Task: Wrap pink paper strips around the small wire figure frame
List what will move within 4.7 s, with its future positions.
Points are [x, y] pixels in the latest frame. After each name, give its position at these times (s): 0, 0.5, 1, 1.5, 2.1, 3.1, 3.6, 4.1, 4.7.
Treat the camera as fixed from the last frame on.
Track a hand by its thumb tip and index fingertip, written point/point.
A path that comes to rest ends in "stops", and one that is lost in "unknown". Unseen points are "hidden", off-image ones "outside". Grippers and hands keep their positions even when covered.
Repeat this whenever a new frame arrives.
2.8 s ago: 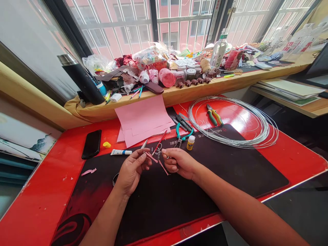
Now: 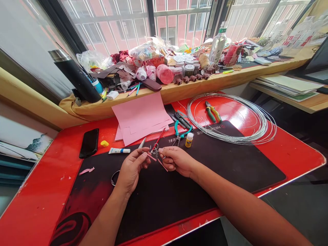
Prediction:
left hand: [149, 153]/[149, 149] [149, 152]/[148, 152] [149, 152]/[148, 152] [150, 151]/[149, 149] [159, 159]/[156, 159] [158, 160]/[155, 160] [159, 158]/[155, 159] [159, 157]/[156, 158] [156, 156]/[154, 157]

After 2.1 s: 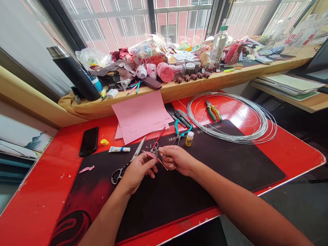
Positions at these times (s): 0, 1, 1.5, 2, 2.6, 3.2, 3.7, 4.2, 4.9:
left hand: [160, 158]/[157, 158] [158, 159]/[156, 159] [159, 157]/[155, 158] [159, 156]/[157, 157] [157, 155]/[154, 156] [156, 154]/[155, 154] [148, 149]/[152, 150] [141, 146]/[143, 144] [150, 154]/[152, 151]

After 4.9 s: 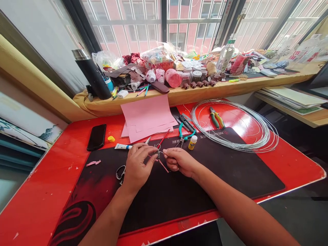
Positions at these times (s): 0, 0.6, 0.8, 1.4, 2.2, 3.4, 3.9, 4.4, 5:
left hand: [155, 153]/[158, 150] [155, 153]/[158, 152] [155, 152]/[157, 153] [152, 152]/[155, 152] [153, 157]/[155, 159] [140, 145]/[140, 146] [142, 149]/[143, 150] [154, 164]/[155, 166] [154, 163]/[154, 166]

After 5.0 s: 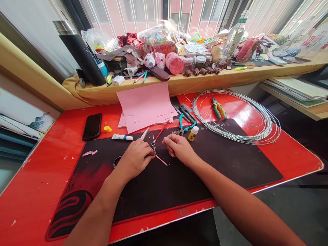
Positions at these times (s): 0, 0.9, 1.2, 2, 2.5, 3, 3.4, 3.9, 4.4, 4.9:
left hand: [153, 154]/[153, 157] [156, 155]/[159, 156] [156, 155]/[159, 158] [160, 157]/[162, 158] [162, 158]/[163, 161] [167, 163]/[168, 164] [169, 162]/[169, 163] [139, 144]/[140, 145] [141, 152]/[141, 151] [142, 153]/[142, 155]

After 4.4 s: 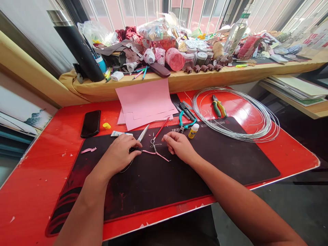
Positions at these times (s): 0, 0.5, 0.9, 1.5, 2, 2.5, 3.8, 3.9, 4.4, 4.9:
left hand: [140, 149]/[140, 149] [142, 150]/[142, 152] [142, 149]/[141, 152] [142, 149]/[142, 153] [142, 149]/[142, 151] [144, 146]/[140, 148] [136, 134]/[135, 139] [136, 135]/[136, 139] [149, 145]/[151, 146] [151, 146]/[153, 148]

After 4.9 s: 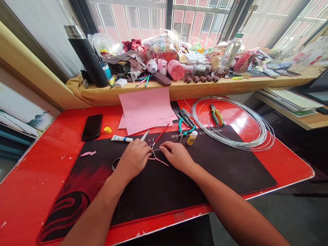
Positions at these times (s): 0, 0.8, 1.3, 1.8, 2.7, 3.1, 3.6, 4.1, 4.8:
left hand: [150, 151]/[152, 153] [150, 149]/[151, 153] [150, 148]/[151, 149] [151, 149]/[152, 147] [151, 151]/[152, 153] [148, 145]/[150, 146] [134, 137]/[137, 137] [129, 135]/[132, 135] [127, 135]/[130, 134]
right hand: [161, 147]/[159, 150] [159, 148]/[161, 154] [160, 148]/[163, 154] [160, 148]/[162, 155] [160, 150]/[160, 156] [163, 145]/[162, 150] [167, 143]/[166, 149] [194, 146]/[199, 140] [191, 137]/[194, 140]

